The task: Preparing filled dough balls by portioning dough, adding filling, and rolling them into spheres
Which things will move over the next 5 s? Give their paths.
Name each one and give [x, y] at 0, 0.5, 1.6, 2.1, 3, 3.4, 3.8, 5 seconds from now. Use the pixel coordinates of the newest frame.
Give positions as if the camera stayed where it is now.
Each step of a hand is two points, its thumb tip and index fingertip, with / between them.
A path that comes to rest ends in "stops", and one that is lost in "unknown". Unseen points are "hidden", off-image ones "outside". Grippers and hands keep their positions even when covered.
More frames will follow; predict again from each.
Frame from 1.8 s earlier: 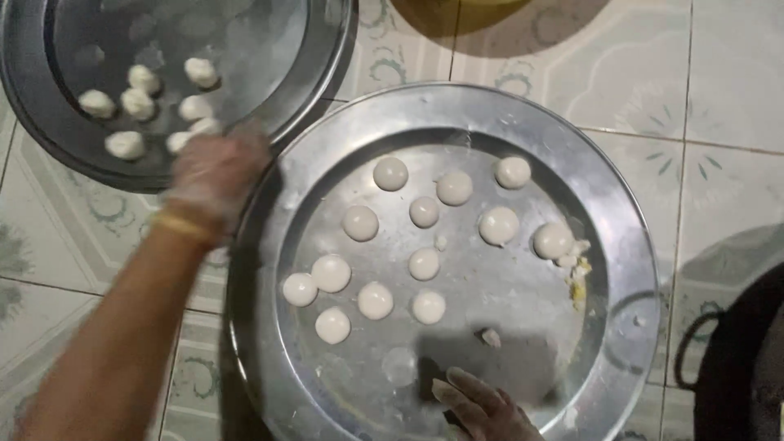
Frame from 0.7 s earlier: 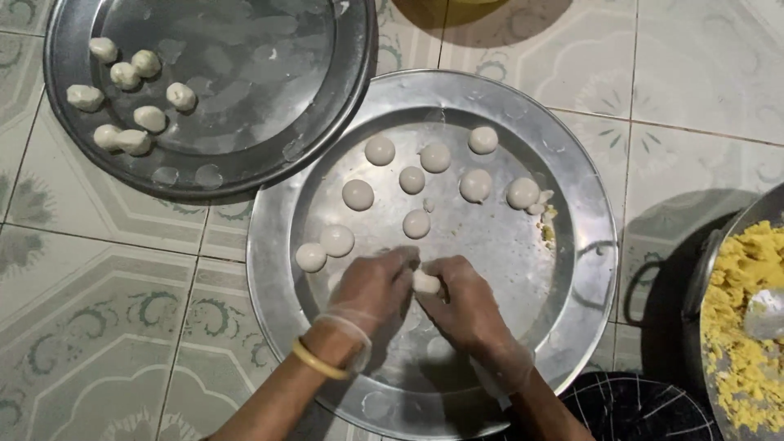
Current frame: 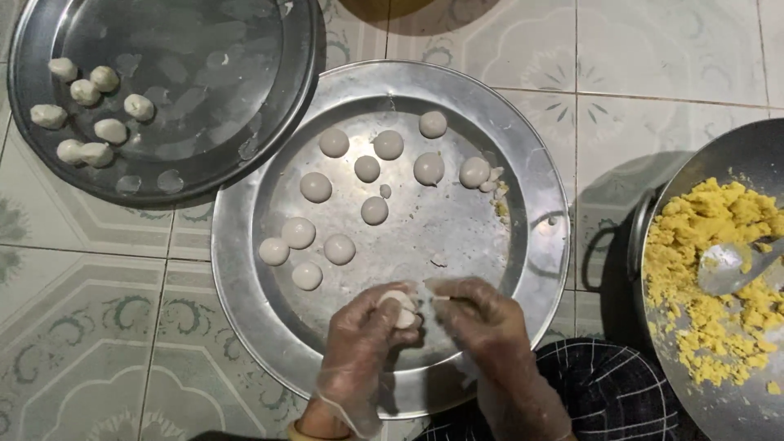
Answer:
white dough ball: [399, 310] [410, 316] [363, 319] [397, 318] [442, 326] [426, 317] [401, 318] [431, 317]
pinch of yellow filling: hidden hidden hidden hidden [443, 333] [439, 327] [399, 318] [431, 316]
left hand: [403, 306]/[410, 292] [417, 322]/[421, 299] [365, 321]/[372, 307] [409, 330]/[407, 301] [428, 330]/[441, 302] [436, 321]/[437, 294] [425, 344]/[416, 309] [427, 319]/[432, 292]
right hand: [431, 317]/[427, 298] [412, 322]/[398, 303] [691, 337]/[700, 311] [714, 334]/[705, 313] [449, 332]/[444, 320] [451, 351]/[427, 317] [598, 336]/[601, 322] [527, 321]/[524, 302]

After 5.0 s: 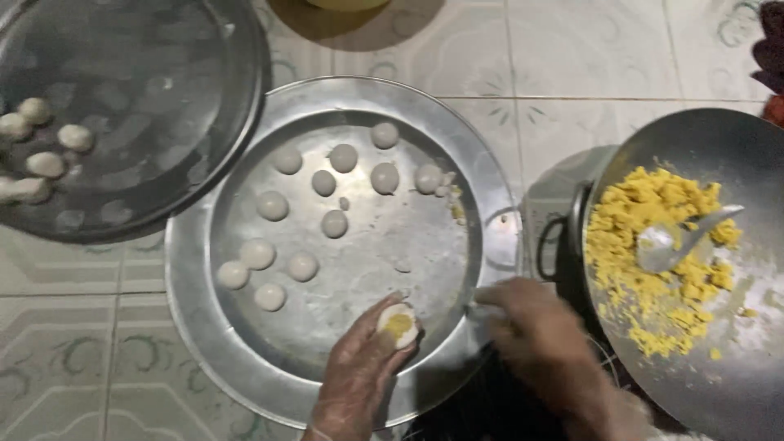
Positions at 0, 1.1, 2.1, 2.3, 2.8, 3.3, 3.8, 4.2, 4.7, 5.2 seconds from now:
white dough ball: [397, 326] [385, 323] [375, 338] [374, 340] [376, 339] [376, 337] [374, 339] [372, 342] [374, 344] [373, 336]
pinch of yellow filling: [397, 325] [383, 324] [372, 338] [372, 340] [374, 339] [373, 338] [372, 340] [370, 347] [370, 345] [371, 339]
left hand: [393, 329]/[397, 301] [376, 322]/[380, 288] [360, 310]/[376, 292] [364, 310]/[375, 296] [361, 314]/[377, 294] [365, 308]/[378, 293] [361, 311]/[380, 297] [354, 318]/[381, 315] [351, 317]/[375, 312] [347, 319]/[371, 313]
right hand: [487, 319]/[483, 301] [393, 325]/[384, 303] [373, 333]/[369, 320] [379, 334]/[371, 321] [378, 335]/[368, 323] [377, 331]/[369, 321] [380, 336]/[374, 321] [375, 337]/[372, 331] [381, 340]/[372, 330] [372, 341]/[371, 331]

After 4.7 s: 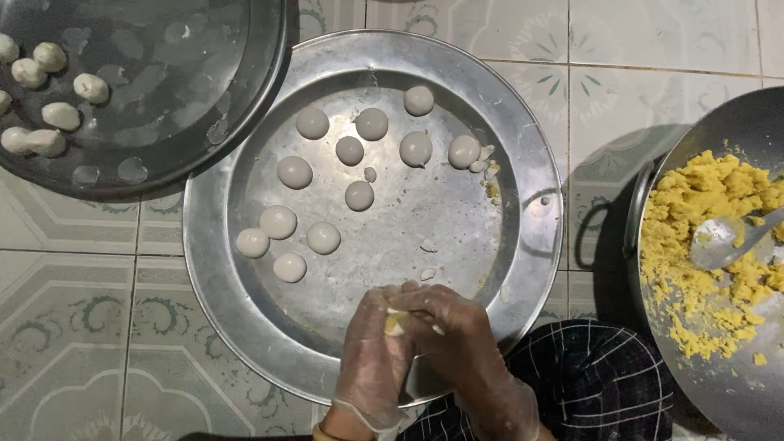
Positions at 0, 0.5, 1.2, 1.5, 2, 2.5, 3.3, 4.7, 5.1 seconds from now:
left hand: [373, 293]/[398, 289] [369, 295]/[394, 290] [366, 296]/[396, 289] [370, 296]/[403, 281] [373, 300]/[405, 279] [383, 293]/[405, 281] [398, 315]/[411, 286] [398, 291]/[413, 289] [382, 294]/[399, 284]
right hand: [404, 319]/[396, 308] [395, 320]/[395, 310] [399, 322]/[383, 301] [398, 332]/[384, 289] [405, 326]/[385, 292] [401, 329]/[382, 300] [410, 331]/[387, 307] [416, 329]/[386, 305] [408, 314]/[387, 290]

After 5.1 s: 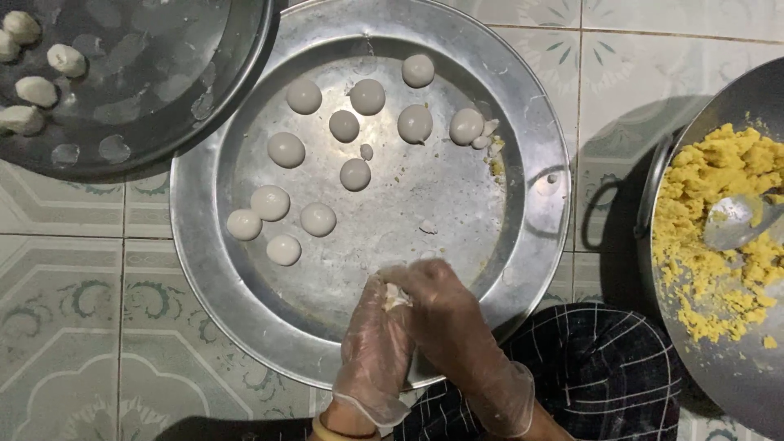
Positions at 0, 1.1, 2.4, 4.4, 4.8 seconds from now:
white dough ball: [396, 298] [395, 303] [390, 295] [462, 283] hidden
left hand: [378, 278]/[396, 268] [375, 279]/[399, 265] [368, 273]/[399, 262] [333, 272]/[364, 237] [350, 264]/[341, 219]
right hand: [405, 298]/[382, 274] [395, 321]/[377, 287] [410, 304]/[396, 276] [459, 236]/[452, 270] [406, 291]/[370, 258]

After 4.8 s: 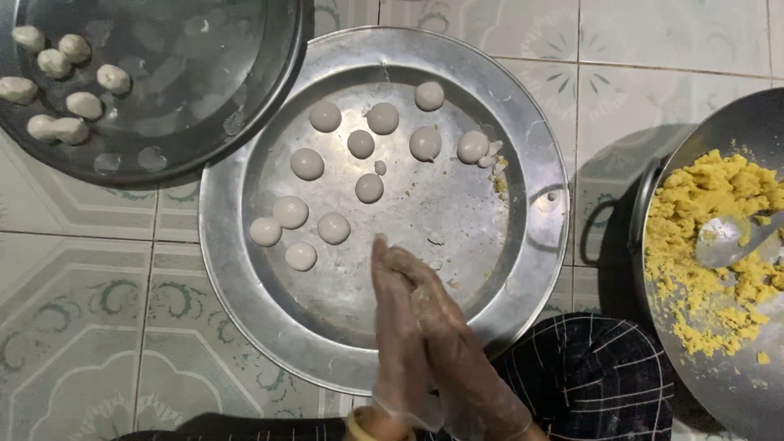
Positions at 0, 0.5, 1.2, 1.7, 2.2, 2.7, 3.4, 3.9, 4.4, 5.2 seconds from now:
white dough ball: hidden hidden hidden hidden hidden hidden [406, 327] [393, 299] [186, 84] [178, 66]
white dough ball: [333, 228] [333, 228] [333, 228] [333, 228] [333, 228] [333, 228] [333, 228] [333, 228] [333, 228] [387, 260]
left hand: [363, 264]/[353, 225] [370, 271]/[349, 222] [398, 287]/[360, 224] [377, 259]/[422, 271] [389, 276]/[358, 228] [367, 275]/[350, 229] [397, 293]/[431, 267] [383, 298]/[397, 266] [231, 109]/[220, 100] [393, 260]/[394, 247]
right hand: [413, 288]/[380, 261] [442, 281]/[426, 346] [407, 299]/[370, 299] [397, 302]/[380, 274] [396, 300]/[372, 291] [408, 301]/[385, 278] [446, 267]/[430, 233] [404, 330]/[403, 276] [428, 282]/[419, 257] [404, 299]/[414, 248]

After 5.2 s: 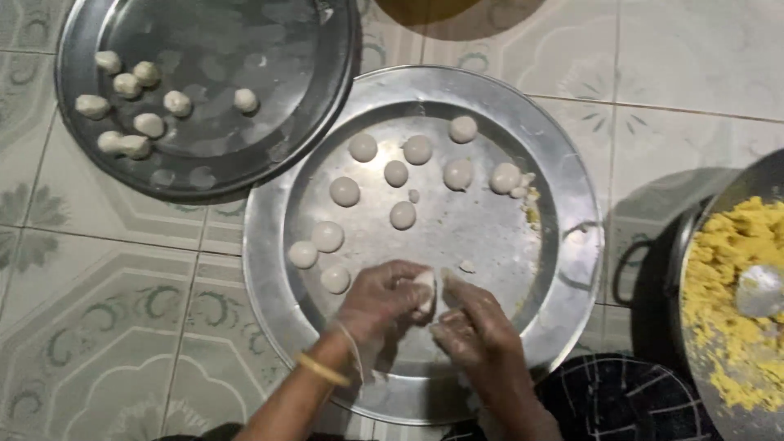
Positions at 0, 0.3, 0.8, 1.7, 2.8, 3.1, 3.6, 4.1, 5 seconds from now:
white dough ball: [424, 290] [443, 310] [432, 323] [448, 320] [430, 325] [440, 324] [463, 324] [475, 326] [449, 312]
pinch of yellow filling: hidden hidden hidden hidden hidden hidden [693, 346] [552, 347] [454, 311]
left hand: [429, 290]/[429, 277] [448, 319]/[447, 287] [440, 325]/[443, 300] [442, 327]/[449, 302] [434, 321]/[434, 310] [448, 330]/[441, 302] [452, 313]/[463, 300] [462, 317]/[470, 299] [458, 317]/[454, 296]
right hand: [438, 330]/[450, 280] [453, 326]/[454, 301] [444, 337]/[441, 321] [441, 333]/[438, 300] [702, 334]/[704, 318] [699, 363]/[703, 342] [695, 359]/[693, 347] [564, 363]/[553, 334] [465, 327]/[456, 312]

